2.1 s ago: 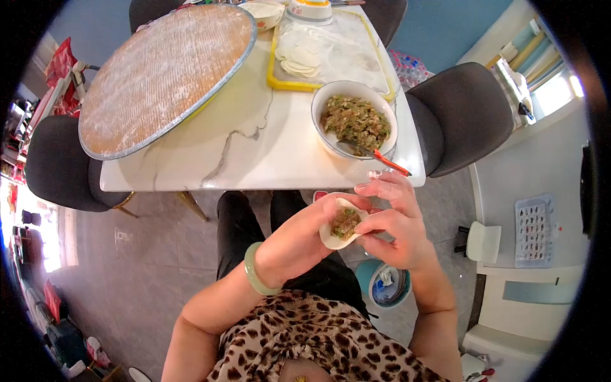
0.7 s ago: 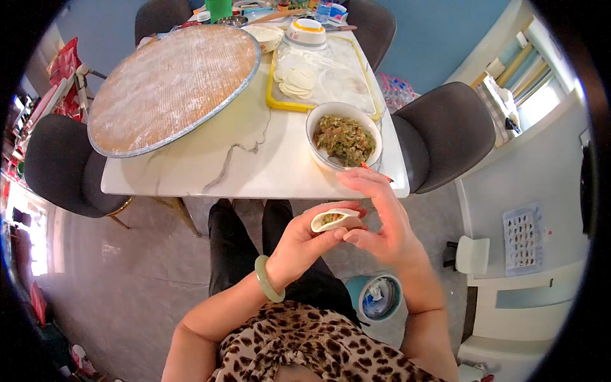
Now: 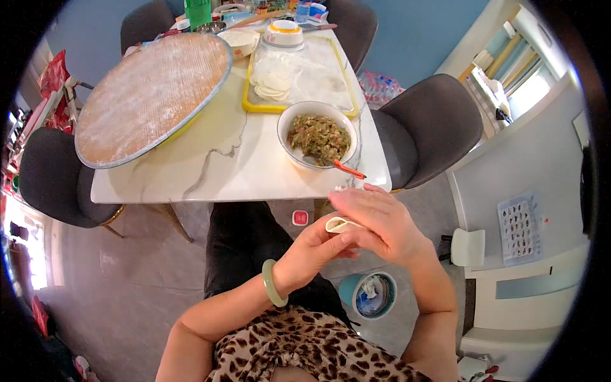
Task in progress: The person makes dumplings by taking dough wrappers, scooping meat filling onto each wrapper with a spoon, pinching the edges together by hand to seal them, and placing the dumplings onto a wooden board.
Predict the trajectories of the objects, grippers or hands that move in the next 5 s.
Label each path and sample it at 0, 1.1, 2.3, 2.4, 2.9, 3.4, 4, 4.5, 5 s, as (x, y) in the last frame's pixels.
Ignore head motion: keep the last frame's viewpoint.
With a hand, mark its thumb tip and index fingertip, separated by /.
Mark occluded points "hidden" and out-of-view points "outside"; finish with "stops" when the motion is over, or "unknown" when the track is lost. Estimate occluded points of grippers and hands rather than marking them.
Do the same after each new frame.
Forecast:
dumpling (white dough wrapper): (342, 225) (331, 216) (299, 202) (301, 205) (304, 215) (303, 225) (300, 230) (308, 209) (294, 200)
left hand: (341, 220)/(352, 205) (327, 207)/(338, 203) (292, 183)/(294, 164) (296, 187)/(296, 168) (310, 201)/(306, 180) (313, 215)/(310, 193) (315, 218)/(315, 190) (313, 198)/(316, 175) (274, 163)/(296, 176)
right hand: (339, 219)/(330, 193) (323, 205)/(310, 182) (305, 198)/(311, 154) (301, 201)/(304, 155) (317, 197)/(318, 164) (315, 214)/(307, 170) (308, 217)/(297, 183) (330, 177)/(297, 144) (295, 161)/(267, 154)

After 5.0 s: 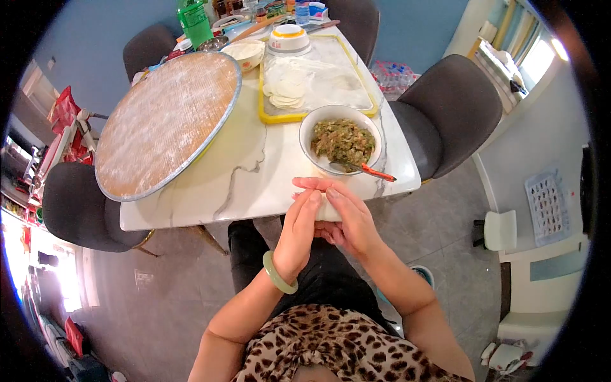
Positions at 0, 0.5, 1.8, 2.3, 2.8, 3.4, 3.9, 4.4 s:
dumpling (white dough wrapper): (327, 209) (321, 223) (244, 234) (180, 121) (158, 65) (149, 67) stops
left hand: (303, 176)/(327, 186) (298, 187)/(313, 189) (222, 217)/(232, 222) (141, 47)/(140, 49) (150, 54)/(151, 55) (142, 49)/(143, 44) (275, 42)/(267, 40) (275, 63)/(270, 61)
right hand: (324, 173)/(295, 168) (307, 189)/(288, 189) (292, 206)/(281, 201) (319, 223)/(312, 220) (322, 218)/(320, 218) (343, 214)/(338, 212) (369, 211)/(363, 208) (385, 213)/(381, 210)

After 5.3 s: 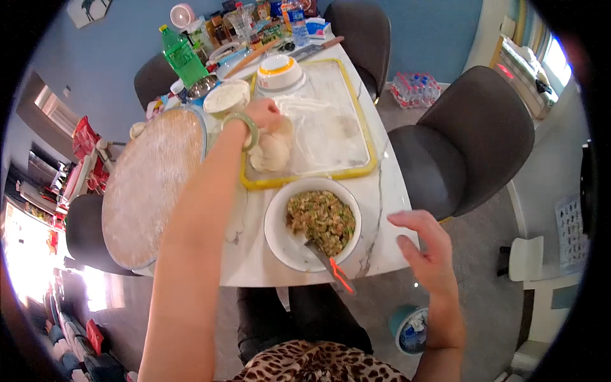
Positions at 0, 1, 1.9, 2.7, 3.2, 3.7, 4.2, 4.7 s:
dumpling (white dough wrapper): (279, 125) (234, 198) (268, 256) (285, 272) (283, 265) (278, 263) stops
metal spoon with red handle: (330, 265) (298, 237) (300, 250) (315, 275) (307, 295) (301, 287) (299, 229) (324, 256)
left hand: (272, 103)/(267, 99) (206, 182)/(216, 165) (249, 234)/(265, 223) (252, 242)/(283, 238) (248, 240)/(273, 235) (247, 238)/(269, 233) (246, 235)/(271, 230) (248, 236)/(275, 231)
right hand: (392, 226)/(389, 207) (293, 224)/(293, 217) (297, 235)/(296, 228) (325, 271)/(315, 262) (309, 305)/(294, 296) (304, 297)/(288, 287) (305, 233)/(297, 220) (329, 248)/(322, 242)

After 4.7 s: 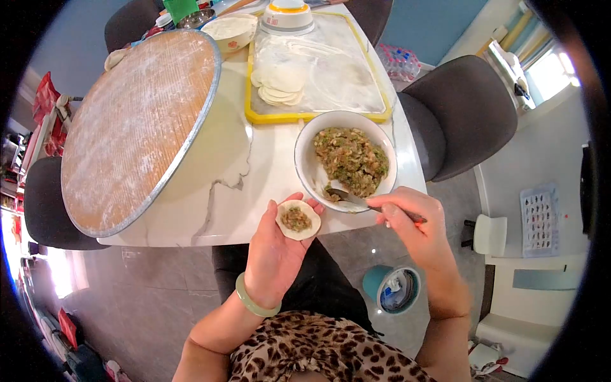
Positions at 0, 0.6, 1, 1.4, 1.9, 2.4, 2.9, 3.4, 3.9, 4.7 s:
dumpling (white dough wrapper): (297, 220) (316, 228) (309, 239) (313, 245) (320, 238) (319, 238) (319, 239) (319, 236) (318, 241) (314, 241)
metal spoon with red handle: (370, 204) (382, 205) (352, 248) (366, 233) (376, 226) (373, 230) (400, 198) (360, 269) (361, 259) (364, 233)
left hand: (262, 187)/(294, 180) (277, 198)/(310, 188) (266, 209)/(304, 199) (270, 214)/(308, 206) (280, 204)/(319, 197) (277, 204)/(317, 198) (277, 205)/(318, 198) (273, 204)/(315, 195) stops
right hand: (379, 194)/(367, 188) (418, 183)/(395, 182) (372, 247)/(355, 234) (393, 211)/(373, 210) (403, 207)/(382, 208) (403, 208)/(382, 209) (433, 189)/(414, 184) (379, 259)/(363, 252) (380, 251)/(363, 242) (390, 212)/(372, 209)

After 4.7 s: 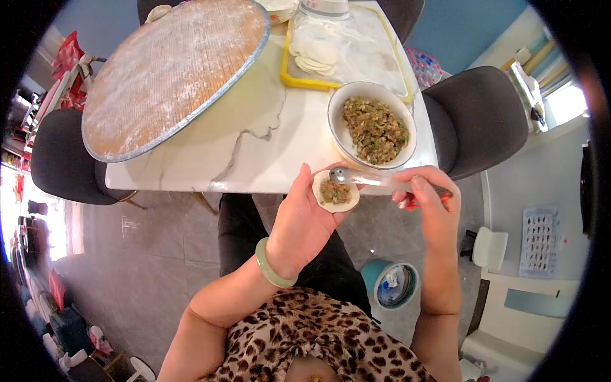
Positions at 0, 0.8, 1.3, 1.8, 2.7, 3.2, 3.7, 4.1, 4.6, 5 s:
dumpling (white dough wrapper): (335, 191) (336, 199) (345, 217) (339, 227) (321, 244) (314, 224) (275, 218) (268, 230) (258, 247) (245, 238)
metal spoon with red handle: (387, 182) (390, 164) (393, 173) stops
left hand: (296, 151)/(338, 149) (299, 157)/(339, 159) (314, 170)/(355, 176) (319, 187)/(350, 190) (329, 249)/(350, 201) (304, 220)/(317, 192) (274, 217)/(287, 196) (267, 226)/(278, 208) (248, 239)/(259, 226) (238, 228)/(250, 213)
right hand: (412, 164)/(394, 163) (393, 178)/(388, 148) (360, 227)/(360, 214) (347, 226)/(351, 219) (326, 231)/(327, 222) (302, 222)/(292, 174) (269, 216)/(246, 181) (251, 234)/(231, 204) (233, 249)/(211, 227) (220, 245)/(194, 215)

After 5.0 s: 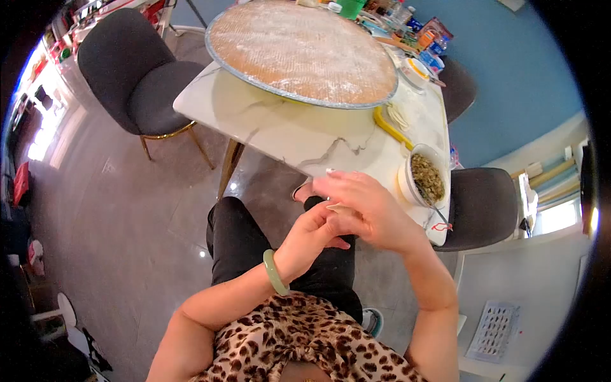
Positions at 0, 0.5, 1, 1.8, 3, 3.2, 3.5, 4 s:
dumpling (white dough wrapper): (342, 209) (346, 203) (365, 205) (362, 217) (364, 196) (355, 200) (348, 215) (336, 195)
left hand: (333, 201)/(342, 194) (337, 192)/(343, 176) (360, 199)/(359, 178) (355, 210)/(354, 188) (356, 163)/(360, 167) (348, 165)/(357, 174) (339, 177)/(346, 185) (331, 167)/(337, 182)
right hand: (323, 206)/(315, 171) (346, 204)/(365, 162) (371, 197)/(376, 169) (356, 211)/(357, 171) (375, 167)/(354, 144) (362, 167)/(341, 152) (354, 181)/(344, 175) (372, 162)/(366, 148)

